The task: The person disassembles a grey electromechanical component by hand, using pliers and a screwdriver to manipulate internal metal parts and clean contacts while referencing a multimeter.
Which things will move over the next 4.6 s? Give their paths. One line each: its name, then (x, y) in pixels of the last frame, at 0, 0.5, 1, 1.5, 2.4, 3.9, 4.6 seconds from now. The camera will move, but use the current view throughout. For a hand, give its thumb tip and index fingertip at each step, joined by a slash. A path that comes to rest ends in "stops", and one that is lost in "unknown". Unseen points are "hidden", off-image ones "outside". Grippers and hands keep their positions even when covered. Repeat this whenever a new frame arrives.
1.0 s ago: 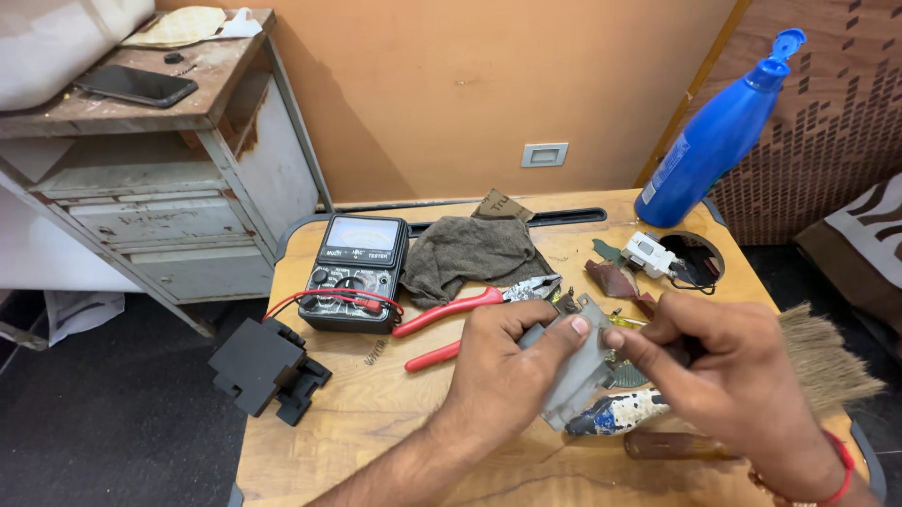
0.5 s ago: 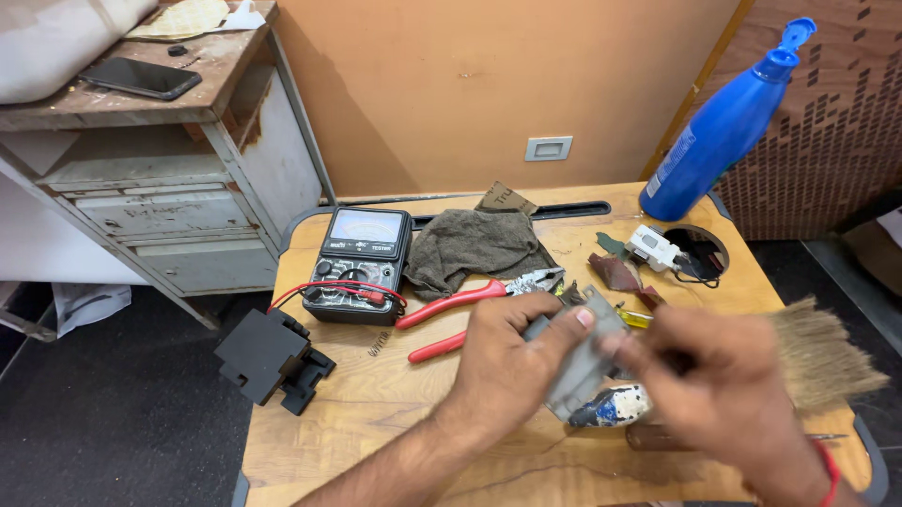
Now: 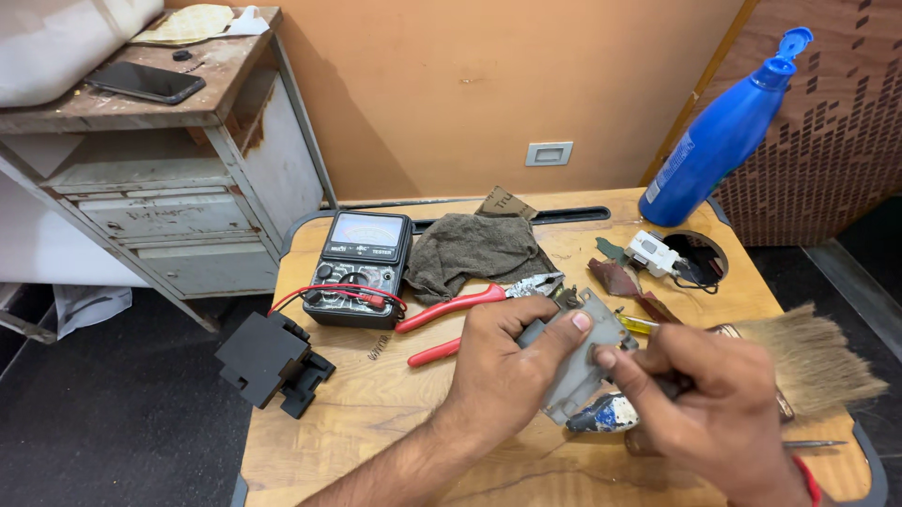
grey electromechanical component: (579, 361) (593, 374) (617, 393) (570, 338) (555, 324) (562, 340) (564, 341)
small dark piece of sandpaper: (671, 383) (686, 349) (634, 309) (625, 312) (633, 302) (628, 309) (631, 312)
left hand: (580, 320)/(568, 352) (592, 333)/(580, 360) (625, 371)/(606, 379) (488, 252)/(577, 312) (479, 269)/(596, 273) (548, 287)/(567, 305) (566, 304)/(564, 295)
right hand: (609, 351)/(648, 378) (627, 327)/(653, 351) (653, 310)/(671, 334) (641, 313)/(659, 302) (647, 295)/(634, 274) (603, 319)/(595, 334) (604, 319)/(604, 334)

